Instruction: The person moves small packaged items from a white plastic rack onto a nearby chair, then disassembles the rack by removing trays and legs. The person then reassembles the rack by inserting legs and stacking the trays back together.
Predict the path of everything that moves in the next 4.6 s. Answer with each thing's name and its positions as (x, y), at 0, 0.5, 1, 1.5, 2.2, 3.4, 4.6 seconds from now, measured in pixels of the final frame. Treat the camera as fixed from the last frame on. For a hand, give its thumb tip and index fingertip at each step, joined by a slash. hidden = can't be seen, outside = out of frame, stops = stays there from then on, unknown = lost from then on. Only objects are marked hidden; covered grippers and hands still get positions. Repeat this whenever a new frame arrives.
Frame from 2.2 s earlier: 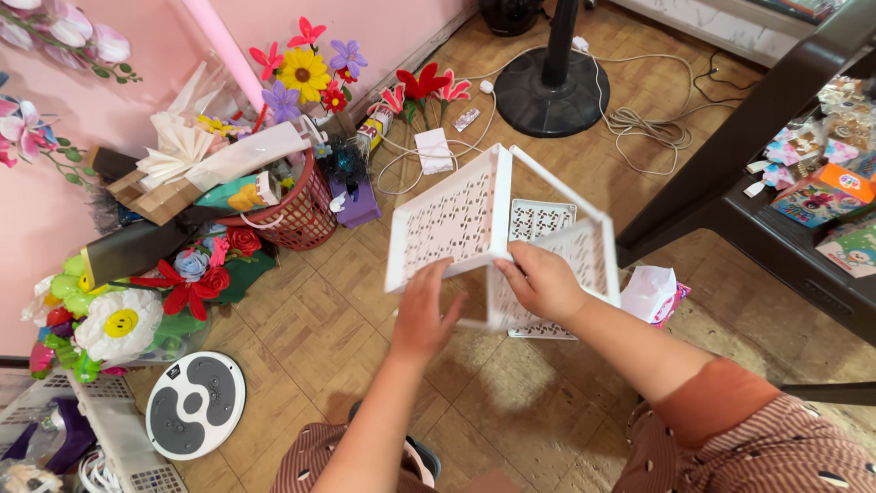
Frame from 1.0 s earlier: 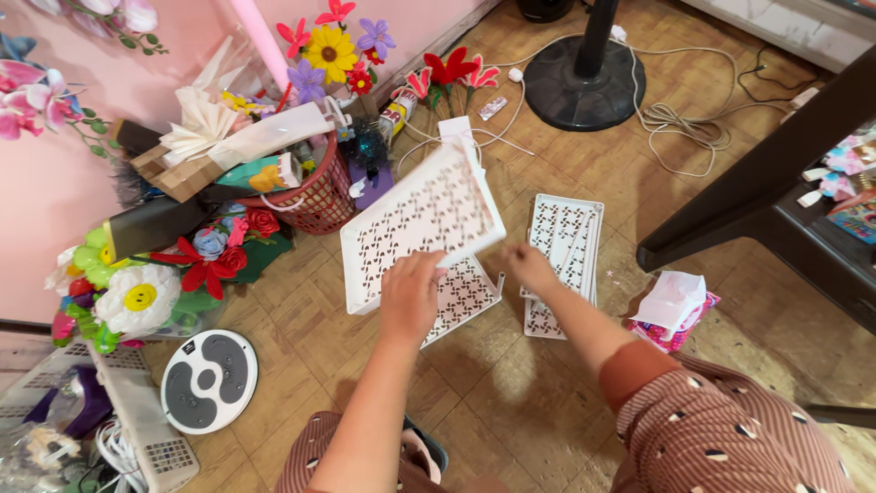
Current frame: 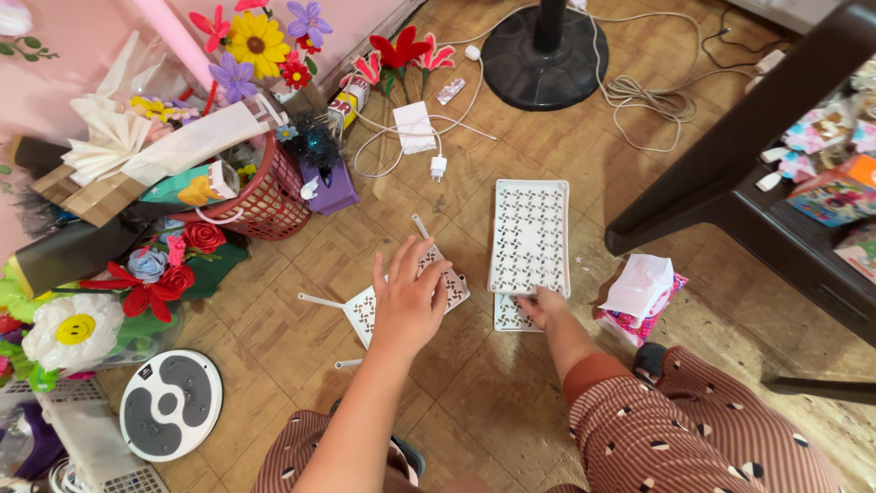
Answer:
white perforated plastic tray: (530, 236) (518, 212) (516, 224) (533, 240) stops
white perforated plastic tray: (407, 297) (407, 297) (407, 297) (407, 297) (346, 305) (440, 238) (438, 254)
white plastic rack leg: (463, 282) (463, 282) (463, 282) (464, 284) (460, 266) (611, 266) (612, 257)
white plastic rack leg: (422, 227) (422, 227) (422, 227) (422, 227) (385, 172) (597, 138) (600, 154)
white plastic rack leg: (320, 300) (320, 300) (320, 300) (320, 300) (212, 297) (367, 63) (396, 86)
white plastic rack leg: (348, 363) (348, 363) (348, 363) (348, 363) (289, 380) (316, 152) (347, 136)
left hand: (442, 282)/(446, 267) (415, 294)/(418, 279) (407, 302)/(408, 288) (419, 300)/(419, 288) (442, 325)/(437, 337) (456, 271)/(461, 265) (456, 280)/(466, 286)
right hand: (534, 282)/(528, 279) (467, 293)/(497, 270) (521, 297)/(524, 281) (459, 286)/(469, 282) (457, 253)/(464, 265) (569, 250)/(587, 281) (565, 252)/(564, 272)

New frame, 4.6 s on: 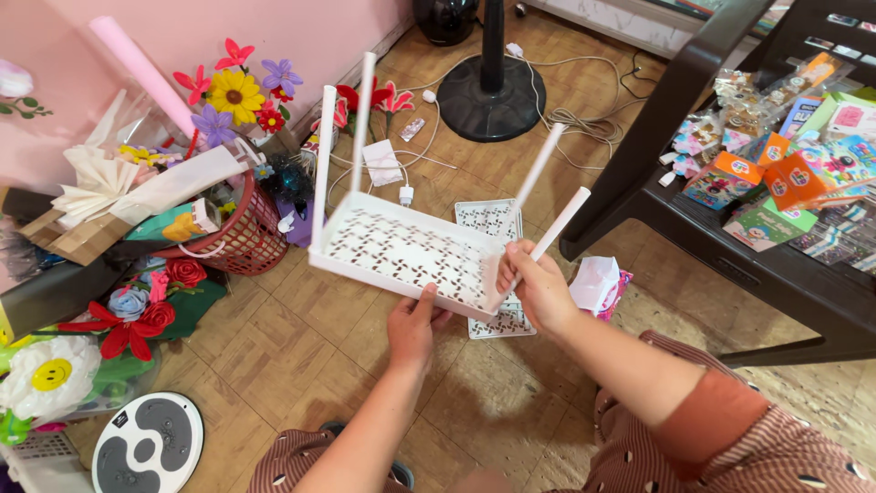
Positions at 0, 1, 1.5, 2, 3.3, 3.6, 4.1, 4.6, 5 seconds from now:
white perforated plastic tray: (408, 256) (389, 240) (391, 253) (381, 243) (423, 266) (426, 270) (408, 271) (406, 273) (428, 281)
white plastic rack leg: (545, 242) (542, 252) (524, 223) (542, 223) (529, 233) (521, 246) (528, 227) (525, 245) (506, 250)
white plastic rack leg: (537, 168) (528, 169) (516, 198) (536, 201) (527, 223) (517, 238) (527, 224) (530, 240) (496, 267)
white plastic rack leg: (363, 123) (355, 72) (360, 123) (341, 71) (403, 111) (404, 121) (383, 122) (374, 120) (454, 143)
white plastic rack leg: (323, 167) (324, 182) (315, 167) (250, 155) (317, 159) (312, 167) (294, 168) (279, 172) (376, 156)
left hand: (428, 287)/(437, 293) (426, 285)/(431, 284) (411, 285)/(417, 285) (383, 289)/(392, 282) (416, 293)/(413, 290) (410, 298)/(410, 292) (399, 300)/(397, 295) (392, 302)/(389, 298) (411, 308)/(406, 302)
right hand: (516, 250)/(517, 267) (503, 252)/(505, 278) (489, 248)/(503, 275) (497, 237)/(497, 216) (503, 245)/(506, 271) (494, 271)/(510, 291) (494, 246)/(495, 279) (495, 259)/(500, 285) (475, 289)/(481, 305)

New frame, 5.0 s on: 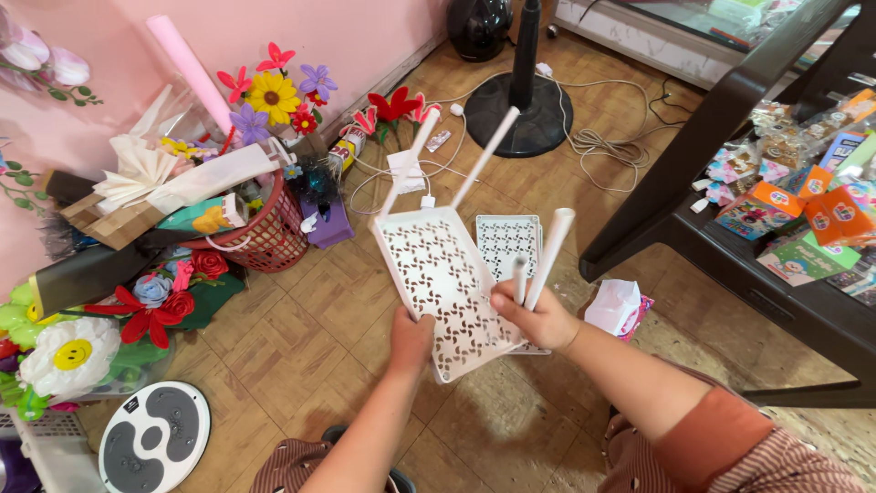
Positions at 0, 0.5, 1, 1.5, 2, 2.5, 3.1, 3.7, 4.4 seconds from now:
white perforated plastic tray: (448, 290) (450, 282) (492, 287) (439, 264) (437, 261) (436, 268) (430, 263) (448, 289) (380, 284)
white plastic rack leg: (546, 260) (465, 271) (453, 269) (452, 317) (525, 268) (533, 269) (548, 274) (638, 180) (511, 277)
white plastic rack leg: (520, 281) (457, 263) (457, 263) (456, 309) (524, 250) (525, 232) (539, 235) (598, 163) (517, 274)
white plastic rack leg: (485, 157) (462, 161) (572, 184) (375, 149) (384, 190) (393, 207) (407, 205) (419, 211) (330, 214)
white plastic rack leg: (408, 164) (399, 167) (519, 173) (437, 267) (492, 255) (516, 232) (551, 234) (609, 150) (505, 277)
left hand: (428, 316)/(423, 309) (451, 305)/(443, 307) (496, 338)/(476, 321) (378, 281)/(398, 276) (429, 297)/(423, 285) (460, 309)/(452, 302) (465, 311)/(451, 301) (443, 312)/(437, 300) (386, 315)/(373, 310)
right hand: (496, 302)/(501, 317) (477, 304)/(480, 304) (479, 315)/(480, 307) (507, 304)/(480, 293) (482, 289)/(465, 270) (486, 278)/(494, 297) (494, 274)/(500, 293) (565, 214)/(562, 223) (506, 284)/(510, 288)

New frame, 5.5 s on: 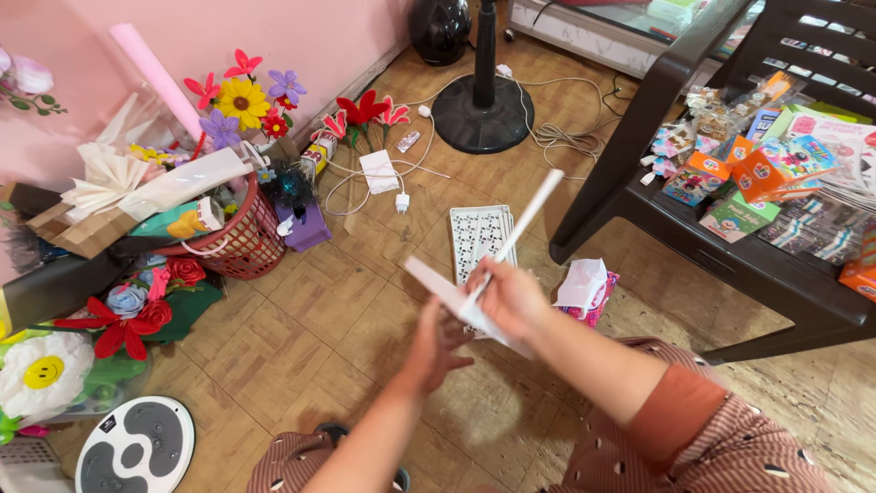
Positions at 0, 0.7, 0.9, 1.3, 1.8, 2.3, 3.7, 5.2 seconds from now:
white perforated plastic tray: (482, 242) (482, 242) (482, 242) (482, 242) (473, 236) (469, 235) (403, 287) (385, 307)
white perforated plastic tray: (463, 304) (430, 286) (413, 296) (375, 311) (378, 302) (361, 311) (330, 337) (330, 337)
white plastic rack leg: (517, 233) (491, 208) (497, 253) (502, 257) hidden hidden hidden hidden
white perforated plastic tray: hidden hidden hidden hidden hidden (499, 310) (493, 270) (444, 292)
left hand: (443, 302)/(461, 307) (424, 312)/(415, 301) (401, 310)/(393, 305) (354, 332)/(344, 329) (364, 324)/(353, 318) (335, 344)/(331, 333) (403, 353)/(402, 353) (413, 291)/(416, 282)
right hand: (491, 256)/(487, 267) (485, 252)/(486, 254) (495, 277)/(502, 265) (505, 296)/(515, 293) (511, 298)/(517, 295) (530, 285)/(531, 280) (531, 297)/(537, 299) (469, 275)/(474, 263)

